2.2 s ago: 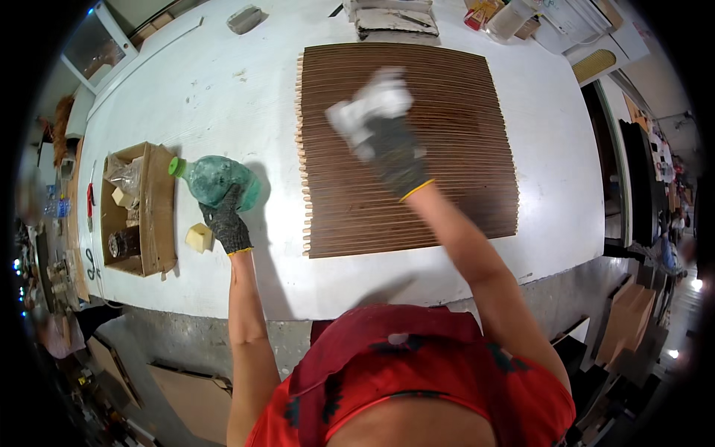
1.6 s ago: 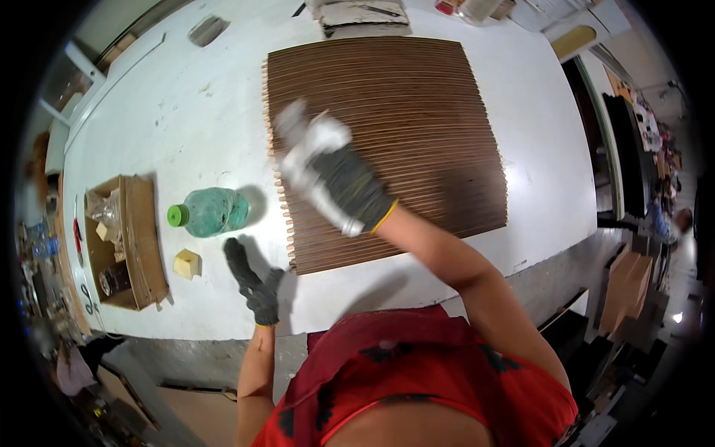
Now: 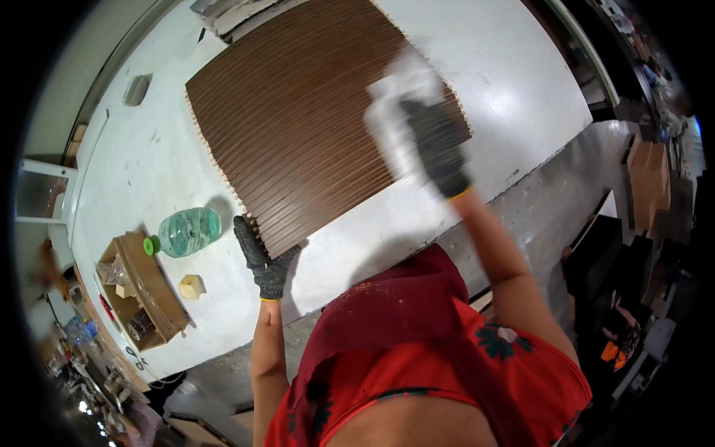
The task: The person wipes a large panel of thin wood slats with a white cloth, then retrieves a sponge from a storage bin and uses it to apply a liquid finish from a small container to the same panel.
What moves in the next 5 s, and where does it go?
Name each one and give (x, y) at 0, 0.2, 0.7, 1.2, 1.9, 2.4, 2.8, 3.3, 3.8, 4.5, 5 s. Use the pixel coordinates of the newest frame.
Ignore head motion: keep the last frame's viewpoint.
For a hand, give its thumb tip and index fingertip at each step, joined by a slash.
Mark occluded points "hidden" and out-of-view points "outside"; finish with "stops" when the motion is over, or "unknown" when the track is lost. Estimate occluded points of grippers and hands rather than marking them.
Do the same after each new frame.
white cloth: (400, 110) (297, 178) (477, 95) (483, 80) stops
left hand: (300, 243)/(253, 219) (300, 245)/(263, 220) (302, 249)/(268, 222) (249, 92)/(225, 77) (234, 58)/(222, 65) (242, 68)/(216, 58) (239, 57)/(213, 51) (262, 102)/(250, 90) (268, 103)/(255, 89) (268, 86)/(239, 69) (274, 150)/(261, 139)
right hand: (421, 121)/(412, 104) (332, 193)/(319, 178) (490, 91)/(488, 75) (290, 29)/(292, 9) (302, 20)/(316, 17) (312, 42)/(307, 15) (302, 32)/(300, 7) (341, 53)/(339, 41) (344, 56)/(343, 40) (328, 48)/(326, 17) (373, 80)/(371, 67)

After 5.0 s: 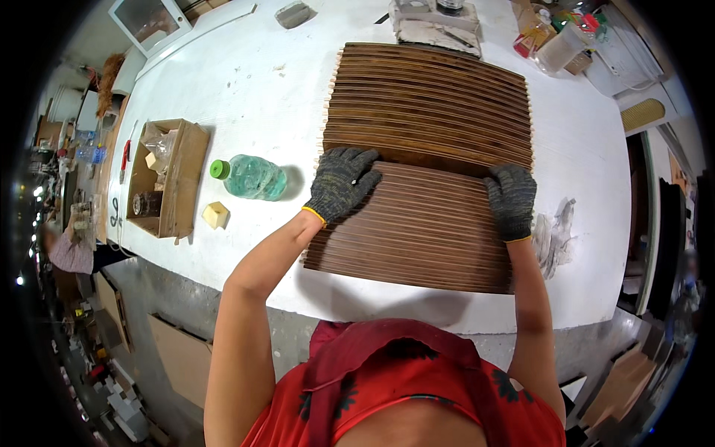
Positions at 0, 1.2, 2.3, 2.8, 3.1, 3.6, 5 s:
panel of thin wood slats: (422, 163) (425, 174) (427, 180) (425, 178) (424, 172) stops
left hand: (377, 173)/(373, 154) (344, 212)/(342, 180) (338, 247)/(330, 209) (330, 279)/(301, 228) (343, 280)/(308, 229) (320, 225)/(304, 187) (320, 135)/(319, 118)
right hand: (489, 181)/(495, 169) (489, 236)/(506, 208) (477, 264)/(496, 235) (541, 260)/(542, 237) (533, 252)/(533, 232) unknown

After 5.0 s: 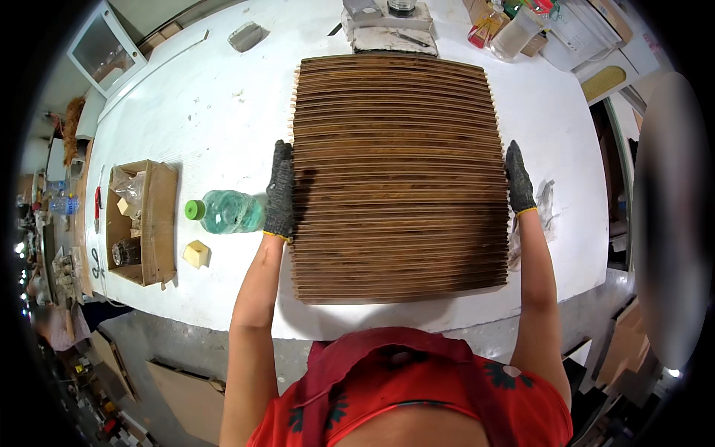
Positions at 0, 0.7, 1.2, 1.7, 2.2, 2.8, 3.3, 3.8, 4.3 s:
green plastic bottle: (228, 211) (228, 211) (228, 211) (230, 199) (231, 199) (198, 170) (198, 176) stops
yellow sponge: (197, 254) (197, 254) (197, 254) (197, 254) (197, 254) (197, 254) (197, 254) (208, 243) (250, 282)
left hand: (289, 159)/(285, 142) (318, 145)/(296, 126) (265, 257)/(246, 241) (265, 205)/(219, 190) (259, 204)/(237, 191) (225, 174)/(207, 165) (208, 252)/(176, 256) (218, 252)/(197, 243) (233, 301)/(263, 271)
right hand: (507, 153)/(509, 142) (497, 141)/(514, 123) (437, 195)/(441, 163) (367, 305)/(363, 279) (356, 317)/(345, 298) (370, 317)/(361, 300) (401, 297)/(390, 287) (385, 314)/(373, 305) (325, 318)/(312, 287)

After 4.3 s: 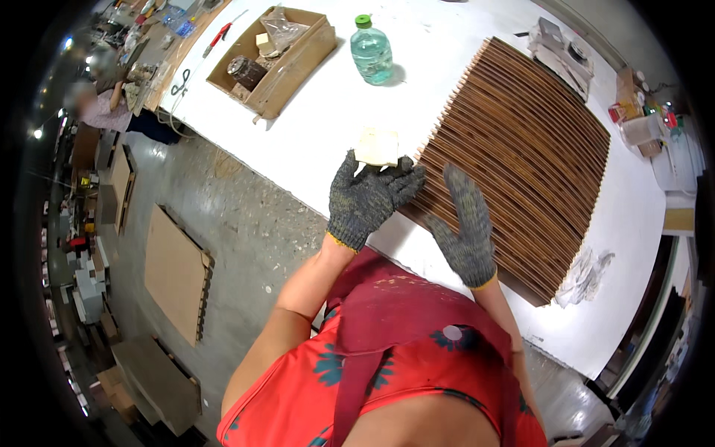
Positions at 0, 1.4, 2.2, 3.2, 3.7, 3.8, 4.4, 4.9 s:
yellow sponge: (378, 148) (264, 155) (282, 134) (246, 126) (253, 131) (251, 129) (255, 128) (272, 133)
left hand: (351, 151)/(395, 147) (267, 163)/(282, 146) (299, 161)/(281, 128) (263, 141)/(252, 119) (258, 144)/(265, 124) (258, 143)/(260, 122) (245, 137)/(261, 124) (266, 152)/(253, 112)
right hand: (426, 217)/(443, 179) (314, 176)/(318, 159) (297, 149)/(302, 131) (266, 134)/(273, 111) (274, 124)/(275, 109) (278, 123)/(282, 106) (273, 123)/(277, 123) (285, 131)/(283, 134)

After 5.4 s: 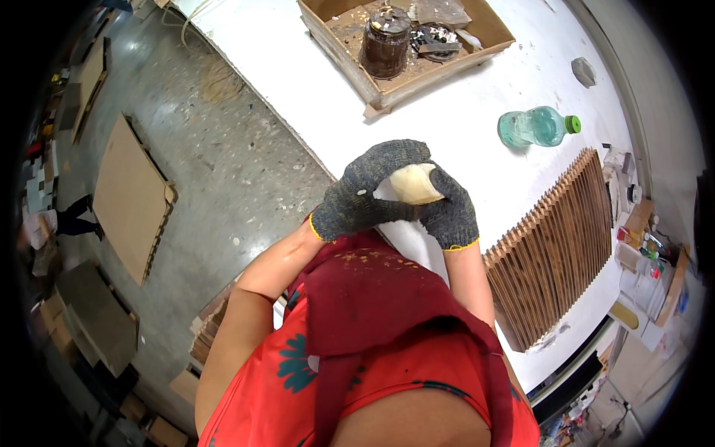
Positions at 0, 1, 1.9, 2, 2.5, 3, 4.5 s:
yellow sponge: (417, 183) (411, 169) (469, 217) (519, 244) (524, 271) (507, 274) (421, 169)
left hand: (414, 206)/(419, 146) (399, 185)/(400, 140) (423, 196)/(430, 164) (423, 195)/(431, 168) (413, 190)/(421, 176) (409, 188)/(416, 173) (434, 193)/(419, 143)
right hand: (419, 179)/(408, 164) (401, 185)/(422, 149) (473, 231)/(488, 202) (509, 252)/(532, 238) (518, 276)/(533, 267) (505, 281)/(518, 265) (442, 181)/(433, 157)

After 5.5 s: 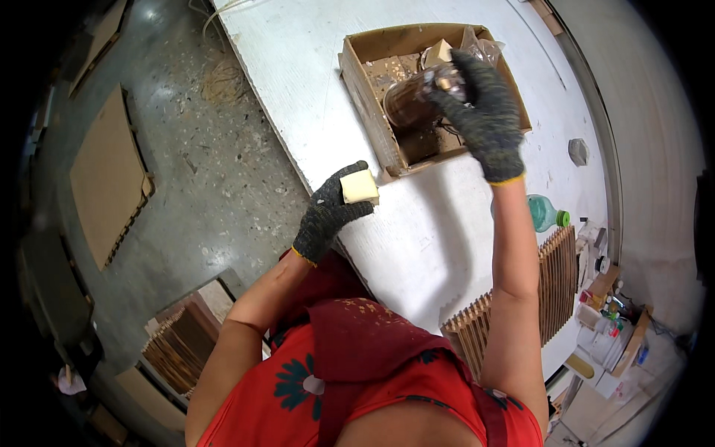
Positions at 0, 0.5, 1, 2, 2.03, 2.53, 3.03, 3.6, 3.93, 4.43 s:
yellow sponge: (360, 187) (350, 173) (345, 173) (358, 176) (358, 176) (359, 174) (349, 162) (338, 156) stops
brown-stained plastic jar: (422, 97) (519, 182) (495, 172) (489, 171) stops
left hand: (374, 208)/(363, 169) (361, 191)/(348, 155) (356, 190)/(344, 156) (364, 194)/(355, 159) (364, 194)/(355, 159) (364, 193)/(354, 157) (350, 169)/(350, 152) (336, 160)/(343, 147) (327, 158)/(337, 145) (332, 163)/(339, 145)
right hand: (435, 93)/(457, 59) (537, 188)/(563, 175) (513, 162)/(531, 142) (472, 120)/(478, 114) (471, 121)/(478, 114) (464, 123)/(474, 116) (463, 120)/(472, 117) (471, 119)/(479, 117) (479, 117)/(481, 114) (478, 115)/(482, 107)

